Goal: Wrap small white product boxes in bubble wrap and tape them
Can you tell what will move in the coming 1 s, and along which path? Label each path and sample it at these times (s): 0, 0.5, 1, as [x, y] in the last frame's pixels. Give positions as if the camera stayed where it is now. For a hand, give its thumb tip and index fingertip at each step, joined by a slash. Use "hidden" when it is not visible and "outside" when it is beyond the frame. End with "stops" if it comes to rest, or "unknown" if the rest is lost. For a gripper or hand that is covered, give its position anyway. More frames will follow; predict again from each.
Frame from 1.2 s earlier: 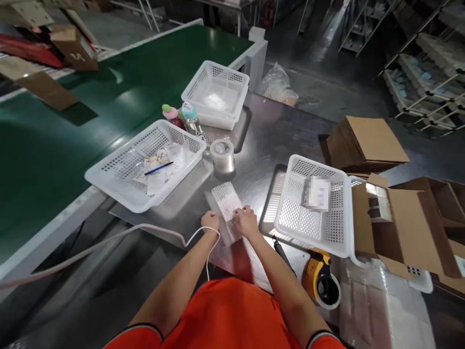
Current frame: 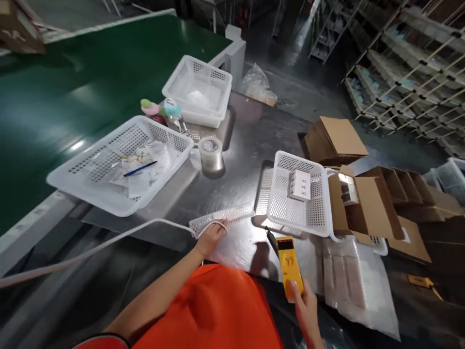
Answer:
bubble wrap sheet: [220, 220] [208, 226] [224, 217]
yellow tape dispenser: [290, 269] [230, 227] [235, 270]
left hand: [218, 230]/[227, 224] [217, 224]/[220, 212] [219, 224]/[223, 205]
right hand: [291, 276]/[289, 277] [235, 227]/[235, 238] [239, 265]/[237, 277]

